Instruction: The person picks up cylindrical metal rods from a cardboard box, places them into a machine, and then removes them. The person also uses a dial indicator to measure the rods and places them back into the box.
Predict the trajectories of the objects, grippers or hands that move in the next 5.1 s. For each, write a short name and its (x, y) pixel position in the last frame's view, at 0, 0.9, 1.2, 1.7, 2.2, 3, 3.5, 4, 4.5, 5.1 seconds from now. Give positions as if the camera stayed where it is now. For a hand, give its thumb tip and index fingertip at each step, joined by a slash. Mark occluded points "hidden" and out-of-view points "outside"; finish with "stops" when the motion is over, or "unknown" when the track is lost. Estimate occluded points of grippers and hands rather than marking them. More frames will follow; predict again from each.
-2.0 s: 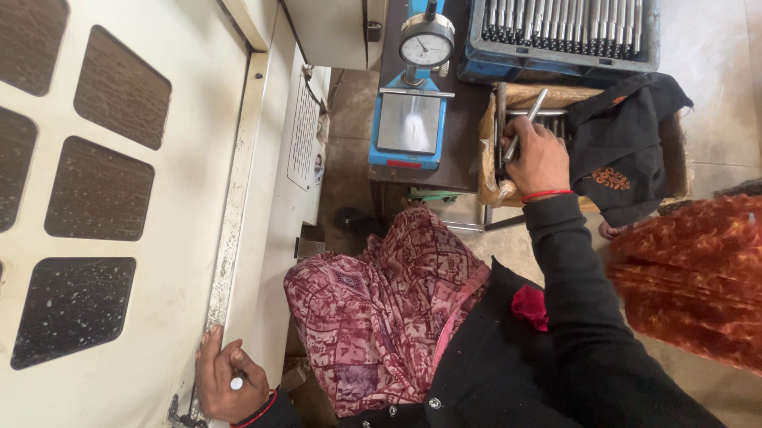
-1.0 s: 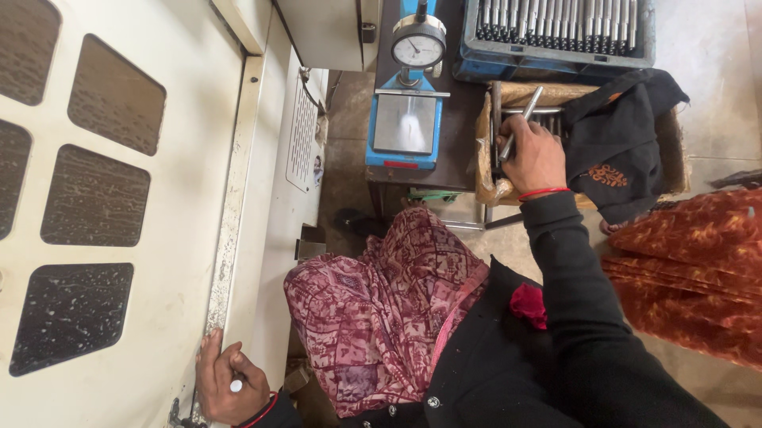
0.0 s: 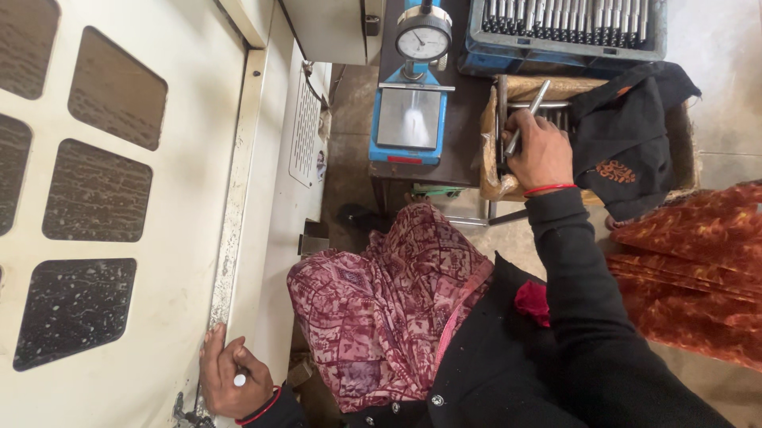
steel rod blank: (529, 117) (531, 119) (531, 122) (530, 117) (534, 111) (558, 117) (550, 121) (550, 117) (549, 120) (641, 123)
steel rod blank: (239, 379) (245, 379) (242, 384) (245, 384) (254, 362) (245, 374) (227, 379) (210, 381) (214, 374) (212, 374)
black cloth: (629, 138) (629, 138) (629, 138) (629, 138) (629, 138) (629, 138) (629, 138) (629, 138) (631, 141) (682, 141)
left hand: (232, 343)/(242, 341) (237, 341)/(247, 340) (232, 347)/(244, 343) (234, 346)/(245, 341) (241, 335)/(249, 335) (230, 343)/(241, 338) (213, 350)/(224, 341) (190, 352)/(221, 338) (192, 349)/(219, 335) (197, 351)/(219, 334)
right hand: (505, 135)/(514, 127) (512, 141)/(516, 128) (513, 146)/(515, 132) (508, 135)/(517, 128) (512, 124)/(528, 117) (551, 108)/(548, 107) (560, 106)/(551, 113) (537, 120)/(538, 113) (538, 121)/(535, 119) (663, 110)/(640, 124)

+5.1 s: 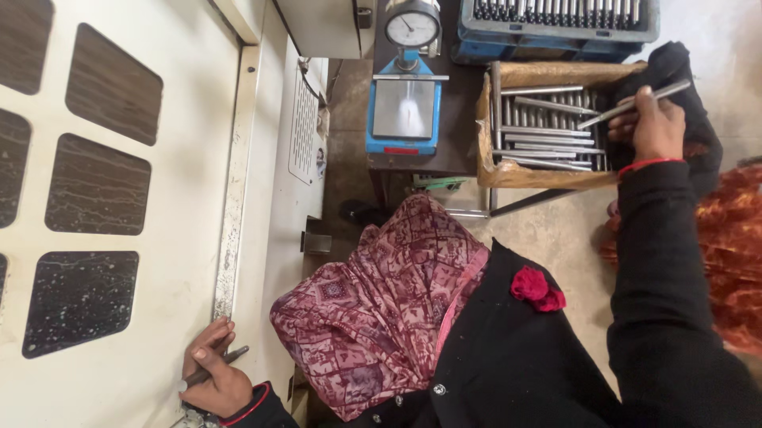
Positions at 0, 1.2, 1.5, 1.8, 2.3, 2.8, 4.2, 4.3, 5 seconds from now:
steel rod blank: (635, 103) (578, 95) (576, 94) (673, 29) (633, 76) (627, 75) (637, 68) (628, 72) (556, 93)
black cloth: (676, 119) (660, 115) (657, 113) (608, 98) (667, 112) (667, 112) (664, 121) (665, 117) (656, 115)
right hand: (656, 89)/(633, 105) (563, 82)/(577, 89) (574, 74)/(577, 88) outside/(695, 14) (628, 68)/(625, 79) (614, 70)/(621, 82) (633, 56)/(629, 62) (625, 60)/(619, 69) (547, 104)/(559, 94)

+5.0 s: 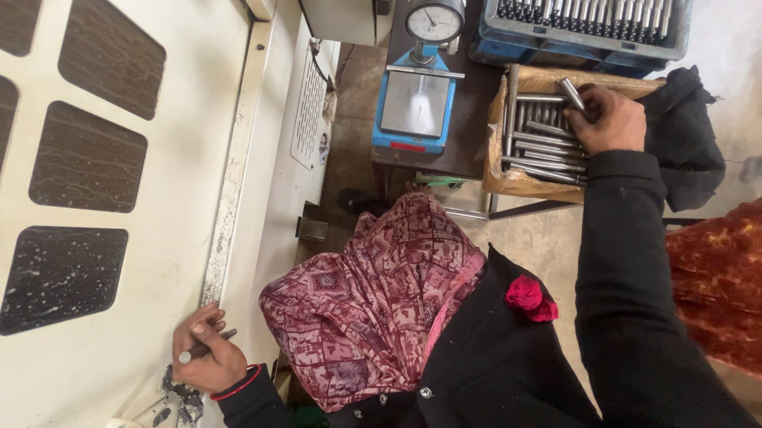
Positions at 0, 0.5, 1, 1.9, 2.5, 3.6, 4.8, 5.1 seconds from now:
steel rod blank: (577, 102) (578, 102) (574, 100) (575, 101) (579, 105) (524, 88) (555, 85) (554, 82)
long steel rod: (511, 112) (511, 112) (511, 112) (511, 112) (511, 112) (511, 112) (543, 89) (543, 82)
right hand: (567, 113)/(580, 103) (567, 111)/(582, 104) (565, 111)/(581, 103) (566, 112)/(580, 102) (569, 114)/(584, 106) (509, 95)/(525, 88) (546, 87)/(560, 66) (542, 83)/(554, 64)

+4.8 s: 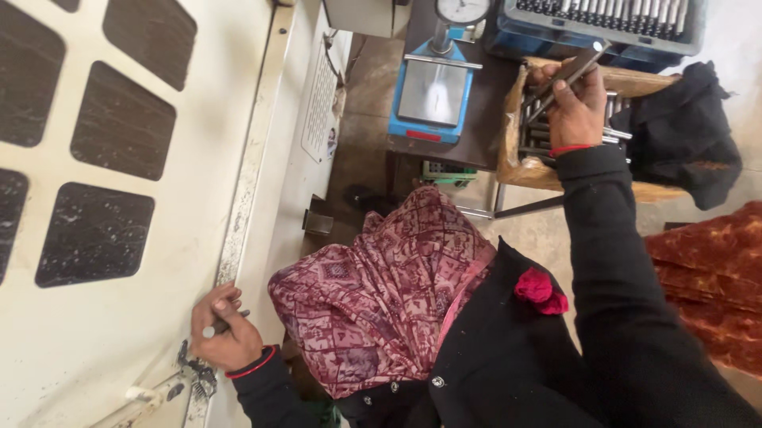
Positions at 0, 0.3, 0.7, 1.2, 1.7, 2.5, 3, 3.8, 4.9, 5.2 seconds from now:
steel rod blank: (568, 78) (567, 75) (671, 55) (644, 87) (626, 94) (639, 93) (341, 314) (166, 356) (114, 398) (111, 399)
steel rod blank: (225, 323) (224, 324) (221, 325) (224, 322) (226, 322) (220, 322) (352, 351) outside outside outside
long steel rod: (557, 81) (557, 74) (669, 43) (637, 84) (637, 81) hidden hidden hidden hidden hidden
cream sliding door with wet windows: (109, 172) (109, 172) (109, 172) (109, 172) (109, 172) (109, 172) (109, 172) (109, 172) (56, 254) (34, 250)
left hand: (214, 294)/(226, 286) (212, 292)/(226, 285) (209, 294)/(223, 289) (213, 291)/(226, 285) (214, 291)/(229, 286) (212, 296)/(227, 289) (320, 321)/(330, 307) outside/(181, 426) outside outside
right hand: (559, 80)/(574, 59) (555, 77)/(568, 57) (648, 62)/(693, 38) (629, 105)/(651, 93) (621, 108)/(642, 89) (618, 86)/(616, 79) (353, 328)/(334, 301) (140, 382)/(127, 372) outside outside

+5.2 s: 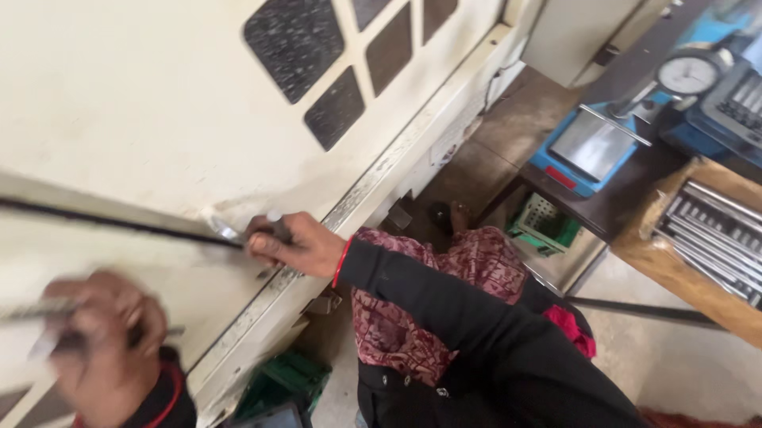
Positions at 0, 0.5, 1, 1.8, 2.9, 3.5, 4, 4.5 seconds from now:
steel rod blank: (280, 228) (319, 154) (432, 34) (293, 309) (107, 279) (28, 265) hidden hidden
steel rod blank: (101, 341) outside outside (72, 413) (222, 366) (201, 359) (161, 357) (182, 358)
cream sliding door with wet windows: (274, 107) (300, 58) (421, 4) hidden hidden hidden hidden hidden
cream sliding door with dark windows: (95, 309) (79, 411) outside outside stops
shiny machined steel rod: hidden hidden outside outside (196, 366) (156, 365) (113, 368) (132, 367)
left hand: (89, 310)/(100, 291) outside outside (82, 373)/(70, 376) (225, 360)/(217, 349) (208, 357)/(185, 351) (174, 362)/(137, 353) (196, 365)/(157, 350)
right hand: (253, 241)/(257, 255) (301, 162)/(296, 178) (419, 23)/(403, 42) (310, 289)/(290, 287) (113, 265)/(114, 243) (60, 295)/(66, 271) unknown

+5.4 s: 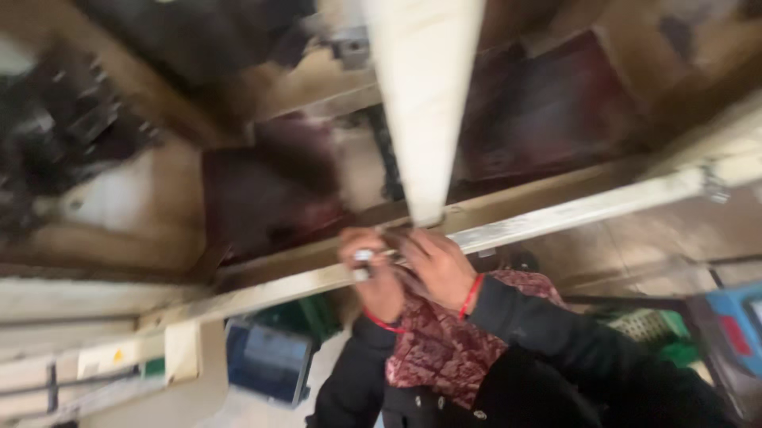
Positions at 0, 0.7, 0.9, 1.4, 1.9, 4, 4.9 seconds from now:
steel rod blank: (381, 266) (536, 168) (541, 165) (556, 141) (540, 62) hidden outside
shiny machined steel rod: (367, 254) (564, 19) outside (527, 114) (553, 204) (549, 205) hidden
shiny machined steel rod: hidden outside outside (532, 107) (552, 197) (549, 203) hidden
left hand: (381, 250)/(374, 242) outside outside (523, 111)/(525, 120) (538, 209)/(537, 191) (540, 212)/(536, 203) (543, 231)/(538, 210)
right hand: (400, 263)/(393, 231) (545, 180)/(559, 153) (552, 171)/(562, 150) (562, 148)/(572, 139) (560, 93)/(551, 48) (540, 5)/outside outside

